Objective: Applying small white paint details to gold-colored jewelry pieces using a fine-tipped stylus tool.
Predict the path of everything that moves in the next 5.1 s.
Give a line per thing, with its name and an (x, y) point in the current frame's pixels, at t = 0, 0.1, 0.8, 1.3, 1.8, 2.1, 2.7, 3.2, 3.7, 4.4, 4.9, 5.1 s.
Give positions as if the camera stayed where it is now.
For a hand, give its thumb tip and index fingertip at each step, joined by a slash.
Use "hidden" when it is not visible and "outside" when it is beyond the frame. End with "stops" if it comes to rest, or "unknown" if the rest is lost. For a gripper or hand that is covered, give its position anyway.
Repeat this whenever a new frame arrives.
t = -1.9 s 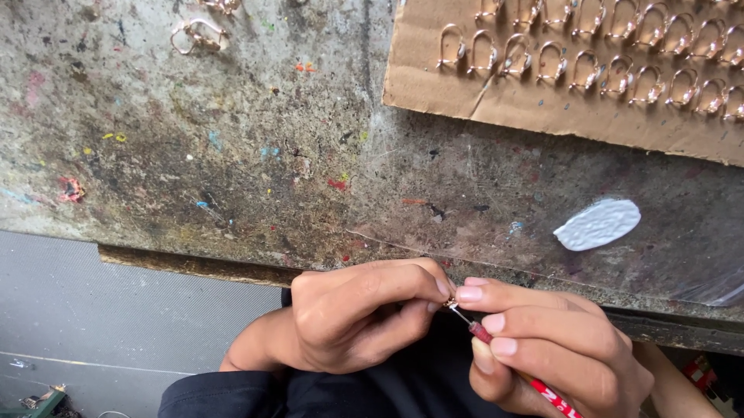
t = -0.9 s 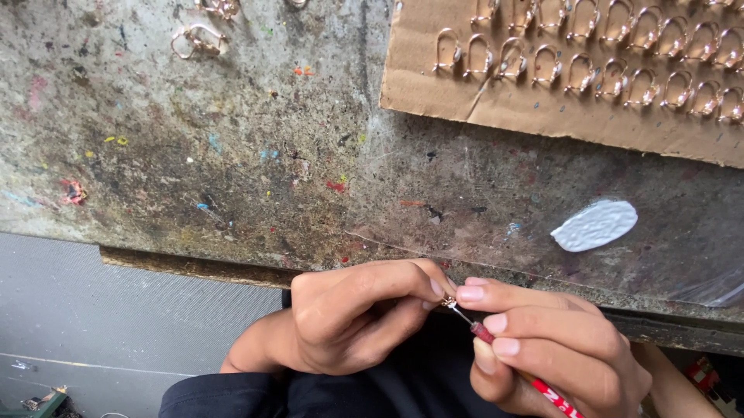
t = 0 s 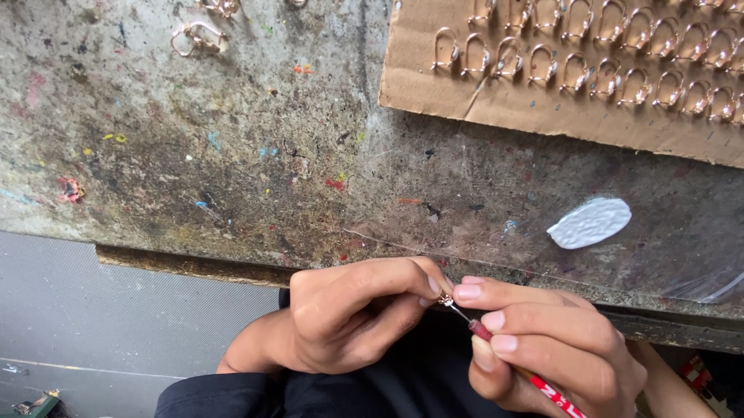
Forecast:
red fine-tipped stylus: (530, 375) (532, 374) (531, 375) (533, 394) outside outside outside outside outside outside outside outside
gold earring: (445, 300) (446, 299) (443, 300) (445, 304) (593, 210) (720, 129) outside outside outside stops
tangled pair of gold earrings: (199, 38) (199, 38) (199, 38) (199, 38) (199, 38) (199, 38) (199, 38) (199, 38) (199, 38) (199, 38) (211, 82) (229, 108)
left hand: (419, 298)/(428, 284) (419, 298)/(428, 284) (419, 300)/(427, 287) (422, 302)/(430, 290) outside/(445, 417) unknown
right hand: (474, 338)/(506, 341) (478, 335)/(509, 340) (478, 341)/(511, 340) (483, 359)/(508, 359) (535, 407)/(569, 407) (547, 415)/(563, 415) outside outside outside (519, 396)/(545, 408) (516, 382)/(539, 388) (516, 380)/(538, 386)

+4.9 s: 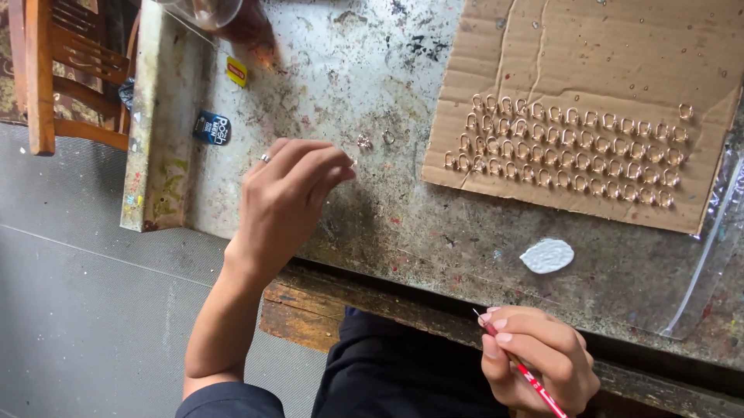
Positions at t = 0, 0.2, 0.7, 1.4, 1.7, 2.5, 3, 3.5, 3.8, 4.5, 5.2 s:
red fine-tipped stylus: (520, 366) (522, 367) (491, 340) (485, 341) (486, 343) (400, 280) (419, 278) (460, 315) (467, 307) (481, 315) (462, 332)
tangled pair of gold earrings: (351, 167) (356, 176) (433, 290) (432, 304) (431, 312) (399, 253) (382, 222) stops
gold earring: (365, 143) (365, 143) (365, 143) (365, 143) (365, 143) (365, 143) (365, 143) (366, 147) (382, 183) (431, 289) (410, 296)
gold earring: hidden hidden hidden hidden hidden (361, 138) (361, 138) (366, 147) (383, 183) (433, 290) (419, 301)
left hand: (352, 169)/(345, 162) (363, 180)/(353, 167) (432, 299)/(423, 279) (430, 306)/(421, 300) (432, 311)/(425, 308) (359, 233)/(359, 229) (353, 171)/(352, 141) (355, 152)/(357, 151) (377, 215)/(378, 215) (425, 301)/(419, 286) (402, 299)/(402, 291)
right hand: (490, 336)/(503, 339) (490, 336)/(504, 339) (442, 316)/(458, 308) (437, 308)/(453, 316) (439, 317)/(463, 325) (376, 251)/(378, 247) (400, 244)/(400, 246) (428, 281)/(437, 283) (427, 278)/(442, 274) (430, 296)/(453, 292) (412, 310)/(438, 316)

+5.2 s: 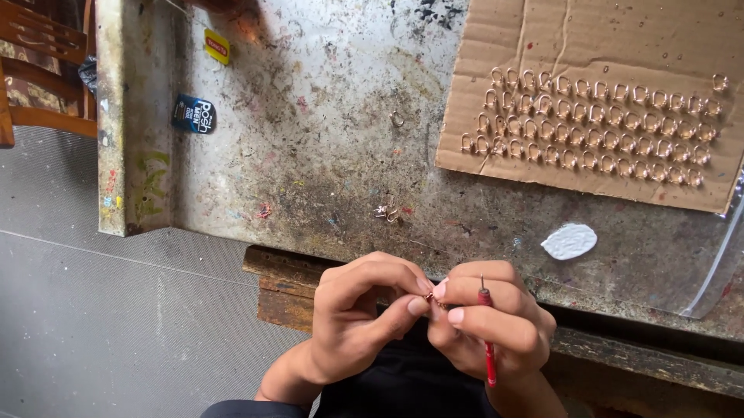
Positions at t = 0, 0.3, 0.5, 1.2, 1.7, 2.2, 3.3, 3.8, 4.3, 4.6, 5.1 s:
red fine-tipped stylus: (488, 334) (477, 340) (475, 343) (480, 324) (481, 322) (460, 318) (459, 324) (461, 307) (414, 268) (593, 351) (616, 320)
gold earring: (429, 297) (422, 294) (421, 292) (415, 295) (411, 299) (409, 306) (411, 309) (387, 278) (380, 273) (422, 292) (464, 298)
gold earring: (439, 303) (426, 296) (425, 295) (426, 298) (421, 300) hidden hidden (412, 268) (409, 235) (406, 216) (406, 216)
left hand: (422, 303)/(419, 293) (414, 299)/(413, 294) (415, 298)/(412, 292) (405, 300)/(406, 293) (403, 300)/(397, 298) (398, 302)/(401, 301) (403, 311)/(401, 305) (386, 290)/(379, 284) (374, 276)/(375, 265) (415, 293)/(416, 290) (460, 298)/(457, 295)
right hand: (431, 311)/(461, 318) (422, 302)/(447, 320) (419, 301)/(443, 320) (423, 303)/(455, 307) (420, 306)/(457, 309) (414, 299)/(412, 290) (411, 304)/(412, 303) (413, 281)/(420, 274) (406, 233)/(403, 221) (561, 314)/(552, 292) (599, 298)/(609, 308)

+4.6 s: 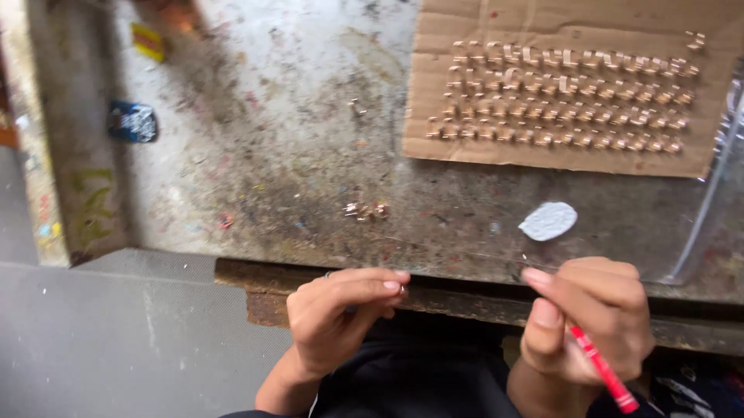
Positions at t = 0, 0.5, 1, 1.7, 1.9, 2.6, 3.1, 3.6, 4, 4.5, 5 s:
red fine-tipped stylus: (580, 337) (602, 300) (604, 298) (597, 300) (605, 301) (520, 328) (512, 322) stops
gold earring: (402, 290) (451, 289) (451, 288) (449, 288) (448, 284) (442, 277) stops
left hand: (395, 293)/(395, 290) (443, 291)/(439, 288) (443, 287)/(441, 287) (443, 285)/(438, 285) (438, 280)/(437, 280) (431, 275)/(427, 270) stops
right hand: (546, 302)/(535, 277) (583, 279)/(594, 287) (583, 275)/(593, 283) (577, 276)/(586, 286) (586, 281)/(598, 294) (471, 299)/(489, 302) (463, 298)/(479, 297) stops

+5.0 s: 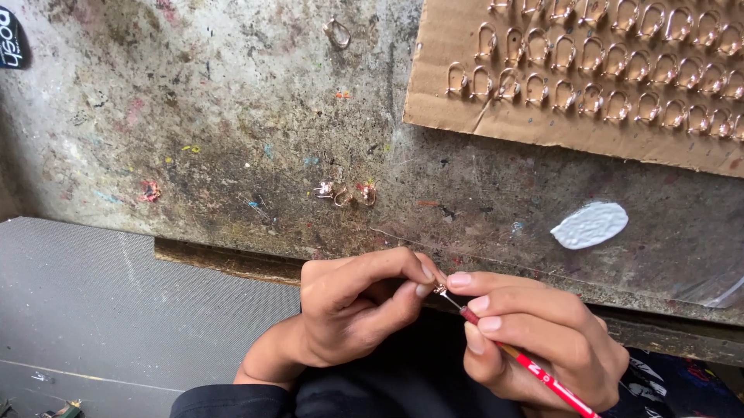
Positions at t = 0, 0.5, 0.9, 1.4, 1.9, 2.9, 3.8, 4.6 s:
red fine-tipped stylus: (524, 361) (525, 360) (522, 359) (517, 360) (514, 359) (508, 353) stops

